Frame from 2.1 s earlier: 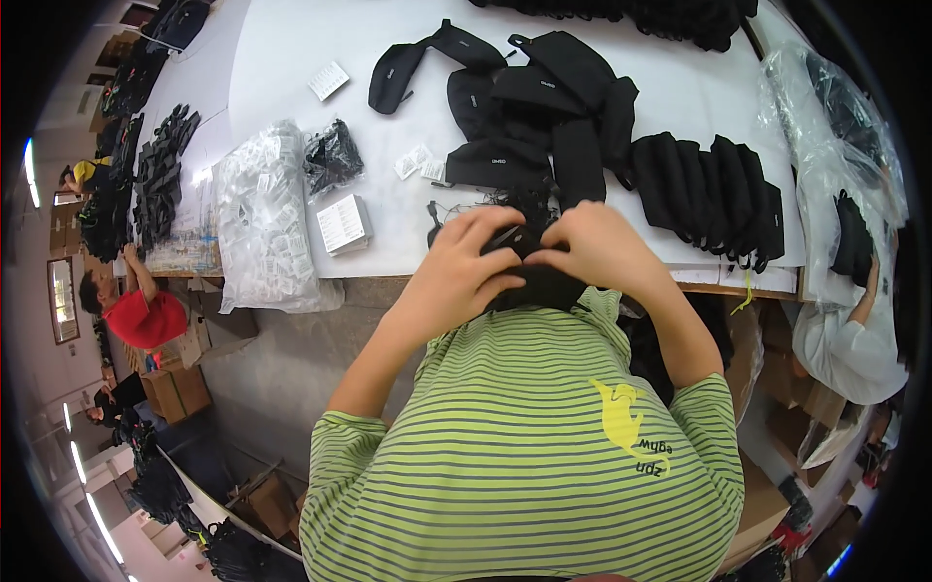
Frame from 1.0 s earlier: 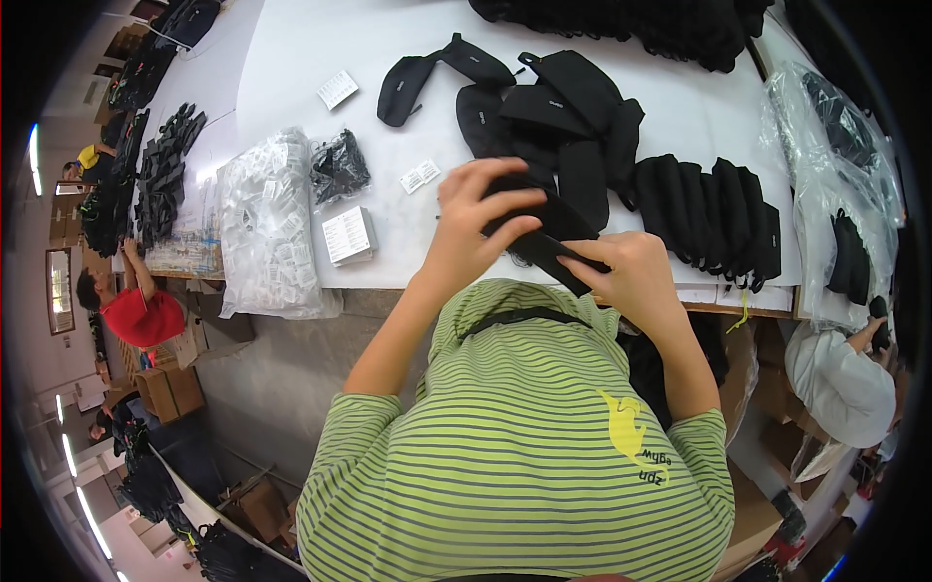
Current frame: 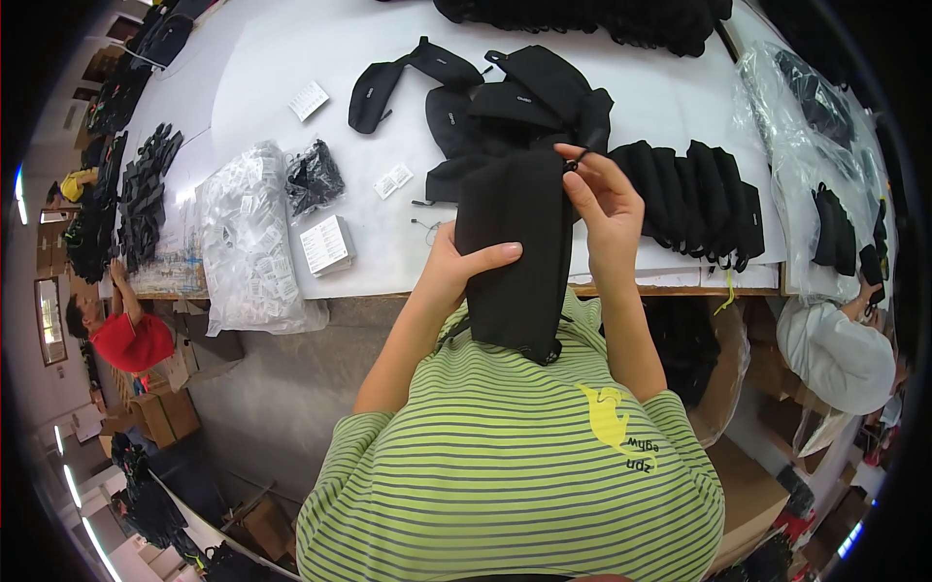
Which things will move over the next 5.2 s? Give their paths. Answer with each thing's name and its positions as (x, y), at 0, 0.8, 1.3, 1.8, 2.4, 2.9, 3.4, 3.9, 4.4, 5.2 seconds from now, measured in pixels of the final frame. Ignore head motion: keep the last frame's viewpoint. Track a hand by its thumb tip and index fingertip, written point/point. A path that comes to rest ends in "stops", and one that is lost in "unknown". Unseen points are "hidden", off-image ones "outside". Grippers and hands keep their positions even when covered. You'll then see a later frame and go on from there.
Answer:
black zip pouch: (517, 250) (450, 194) (511, 252) (541, 290) (807, 183) (825, 222) stops
black and white hang tag: hidden hidden hidden hidden hidden (320, 243) (309, 223) (336, 240) (431, 232) (511, 262)
thin black tag string: hidden hidden hidden hidden hidden hidden hidden (612, 246) (610, 247) (544, 249)
left hand: (516, 245)/(512, 219) (432, 181)/(438, 170) (465, 242)/(458, 198) (490, 297)/(501, 264) (328, 244)/(296, 237) (319, 253)/(298, 257) (305, 234)/(295, 236) (344, 235)/(331, 236) (458, 239)/(427, 216) (523, 267)/(524, 249)
right hand: (565, 173)/(558, 156) (524, 262)/(524, 229) (557, 259)/(543, 218) (593, 301)/(574, 270) (795, 214)/(811, 210) (643, 218)/(646, 213) (581, 249)/(586, 247) (587, 260)/(588, 251) (574, 274)/(579, 269) (541, 257)/(548, 252)

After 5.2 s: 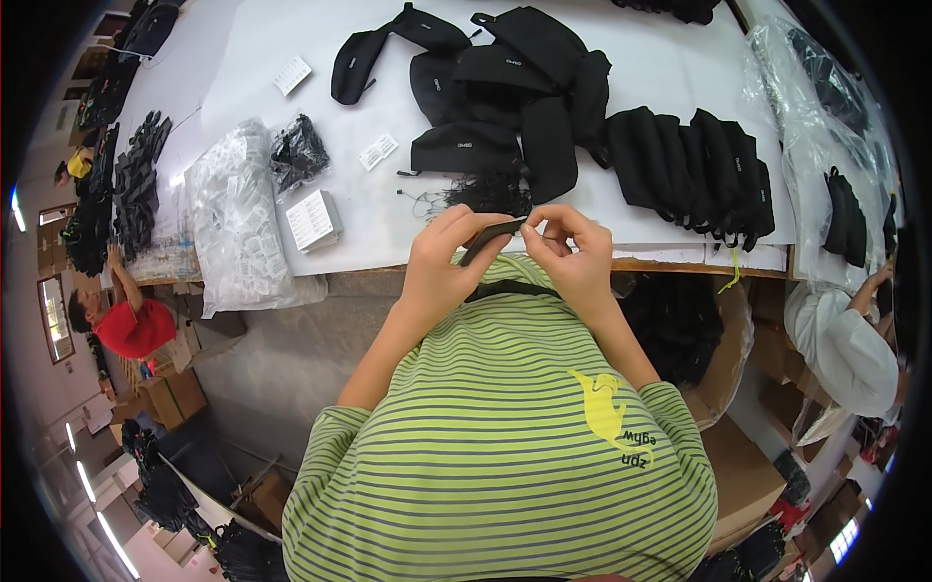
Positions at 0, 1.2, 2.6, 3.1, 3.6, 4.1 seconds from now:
black zip pouch: (465, 150) (461, 151) (481, 188) (481, 182) (480, 185) (478, 198)
black and white hang tag: (491, 237) (560, 249) (506, 236) (514, 240) (525, 242) (535, 244)
thin black tag string: (527, 223) (583, 205) (521, 220) (508, 215) stops
left hand: (504, 242)/(505, 223) (519, 178)/(525, 165) (457, 204)/(459, 205) (499, 218)/(497, 215) (503, 228)/(499, 221) (530, 277)/(523, 270)
right hand: (524, 231)/(533, 226) (583, 211)/(579, 215) (530, 210)/(531, 203) (518, 210)/(514, 216) (520, 216)/(519, 222) (507, 208)/(510, 206)

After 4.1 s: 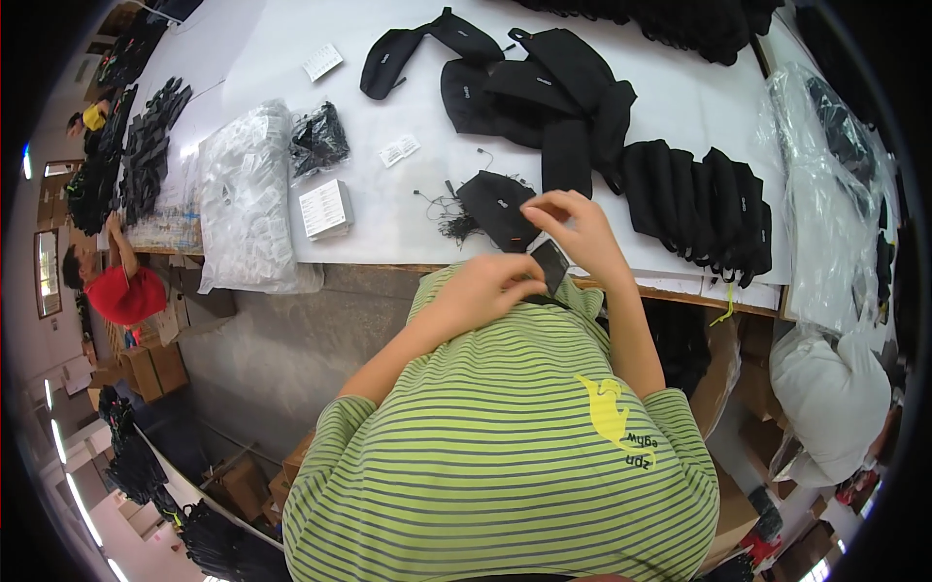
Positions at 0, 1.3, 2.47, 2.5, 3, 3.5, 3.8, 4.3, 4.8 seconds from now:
black zip pouch: (499, 208) (502, 244) (523, 260) (523, 258) (518, 251) (512, 248) (519, 235) (528, 207) (498, 164)
black and white hang tag: (548, 259) hidden (671, 169) (674, 170) (583, 185) hidden hidden hidden hidden
thin black tag string: (527, 233) hidden (640, 230) (641, 229) hidden hidden hidden hidden hidden
left hand: (541, 289)/(534, 282) (483, 258)/(485, 246) (512, 290)/(506, 268) (512, 289)/(506, 268) (503, 279)/(499, 256) (471, 187)/(471, 171) (416, 154)/(411, 145) (519, 174)/(522, 150) (494, 159)/(497, 145)
right hand: (526, 221)/(528, 220) (572, 229)/(561, 203) (658, 166)/(648, 165) (659, 165)/(648, 165) (599, 176)/(599, 185) (537, 270)/(555, 255) (546, 265)/(565, 254) (543, 232)/(560, 224) (585, 195)/(571, 200)

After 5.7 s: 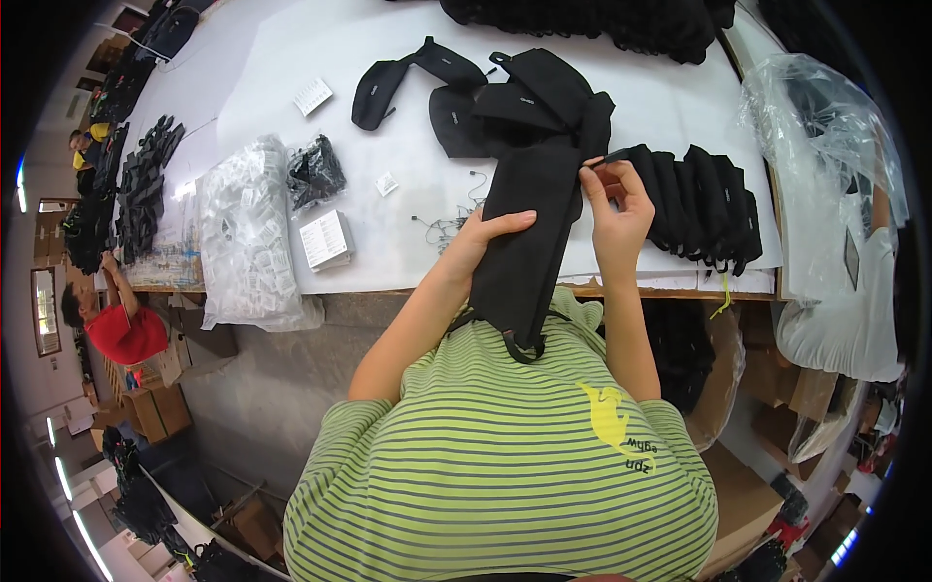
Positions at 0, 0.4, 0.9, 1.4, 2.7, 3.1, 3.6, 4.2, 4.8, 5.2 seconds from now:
black zip pouch: (524, 240) (502, 219) (459, 188) (474, 248) (635, 203) (626, 188) stops
black and white hang tag: hidden hidden hidden hidden hidden hidden hidden hidden (331, 238) (310, 224)
handful of white sachets: hidden hidden hidden hidden hidden (248, 222) (218, 213) (394, 179) stops
left hand: (531, 212)/(537, 208) (500, 186)/(517, 195) (447, 165)/(466, 168) (438, 240)/(398, 203) (266, 217)/(259, 201) (272, 222)/(264, 225) (220, 205)/(225, 214) (367, 203)/(354, 185) (329, 240)/(311, 215) (308, 225)/(309, 214)
right hand: (578, 173)/(584, 172) (539, 221)/(546, 217) (521, 245)/(535, 206) (527, 228)/(511, 194) (647, 246)/(658, 216) (597, 278)/(612, 255) (504, 233)/(508, 222) (473, 224)/(477, 215) (474, 222)/(480, 222) (464, 187)/(470, 188)

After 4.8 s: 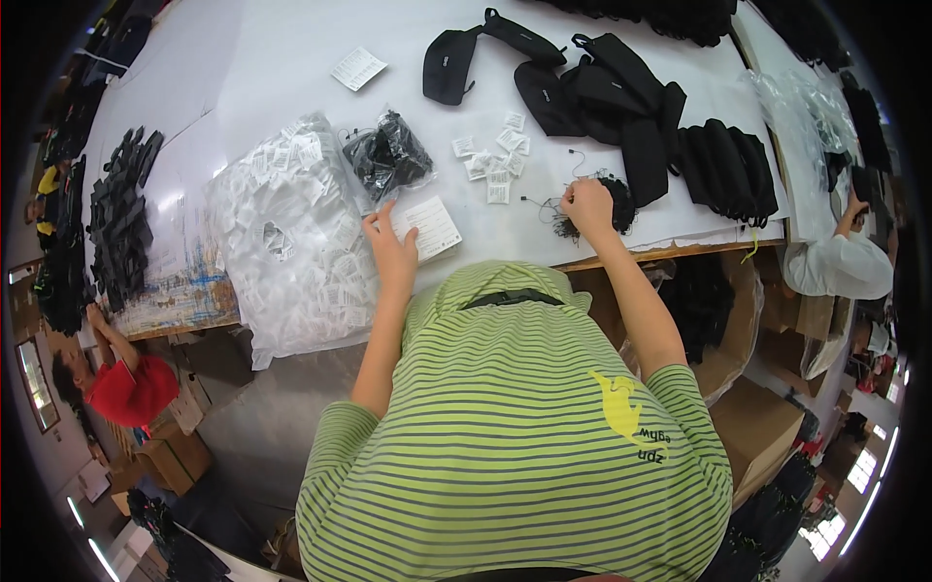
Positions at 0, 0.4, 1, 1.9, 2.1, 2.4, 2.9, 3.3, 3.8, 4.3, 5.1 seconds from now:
black zip pouch: (543, 99) (543, 99) (543, 99) (543, 99) (543, 99) (543, 99) (556, 96) (536, 124) (531, 130) (532, 132) (616, 182)
black and white hang tag: (424, 228) (411, 214) (498, 230) (599, 231) (613, 222) (646, 180) (681, 182) (671, 180) (660, 199) (667, 206) (630, 223)
thin black tag string: hidden (609, 169) (533, 214) (609, 206) (621, 195) (651, 161) (678, 174) (673, 180) (655, 198) (660, 199) (626, 211)
left hand: (419, 230)/(395, 204) (416, 215)/(402, 203) (524, 229)/(513, 213) (596, 202)/(596, 205) (617, 197)/(612, 197) (612, 125)/(604, 133) (586, 78)/(566, 80) (524, 115)/(493, 122) (564, 181)/(550, 185) (569, 163)/(555, 171) (615, 211)/(611, 204)
right hand: (568, 198)/(573, 197) (607, 171)/(611, 171) (536, 219)/(540, 214) (617, 211)/(616, 202) (631, 199)/(628, 199) (658, 173)/(653, 179) (686, 170)/(684, 175) (677, 177)/(674, 182) (664, 194)/(661, 198) (666, 195)/(663, 199) (635, 216)/(631, 210)

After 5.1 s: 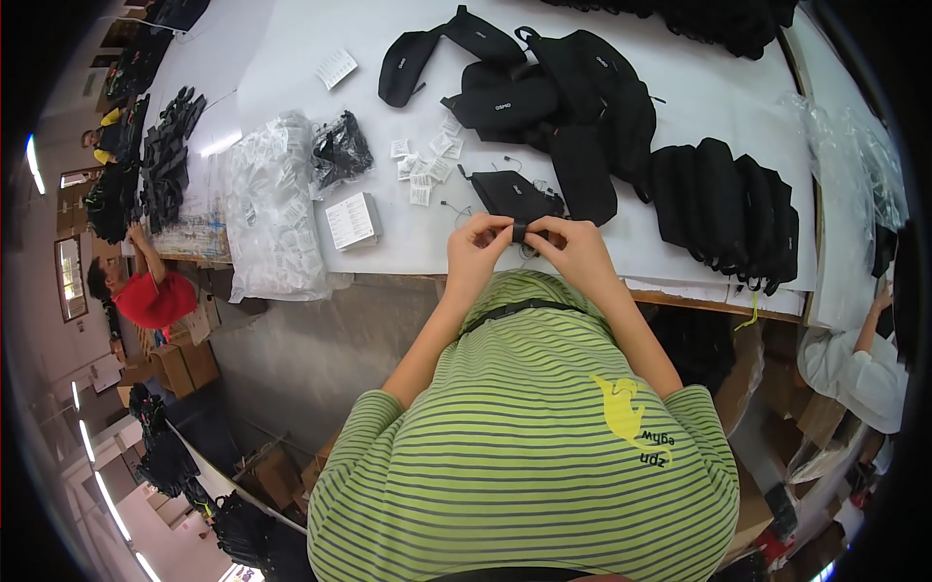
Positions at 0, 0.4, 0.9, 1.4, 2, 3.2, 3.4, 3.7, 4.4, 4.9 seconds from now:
black zip pouch: (510, 198) (520, 213) (517, 216) (518, 222) (515, 225) (516, 266) (515, 278) (515, 283) (492, 318) (510, 309)
black and white hang tag: (524, 247) (528, 267) hidden hidden (562, 265) hidden hidden (590, 303) (688, 240) (623, 172)
thin black tag string: (521, 233) (530, 251) (537, 249) (544, 257) (544, 256) hidden hidden hidden (605, 265) (609, 239)
left hand: (513, 231)/(512, 223) (522, 250)/(520, 248) (524, 254)/(523, 250) (537, 267)/(534, 264) (545, 279)/(540, 276) (502, 281)/(511, 268) (499, 289)/(511, 278) (495, 302)/(489, 287) (486, 335)/(492, 321) (511, 334)/(512, 311)
right hand: (531, 240)/(532, 232) (535, 258)/(534, 249) (564, 245)/(567, 241) (550, 247)/(551, 256) (544, 230)/(548, 237) (562, 272)/(550, 256) (556, 279)/(547, 264) (574, 310)/(574, 285) (689, 249)/(683, 240) (641, 172)/(635, 186)

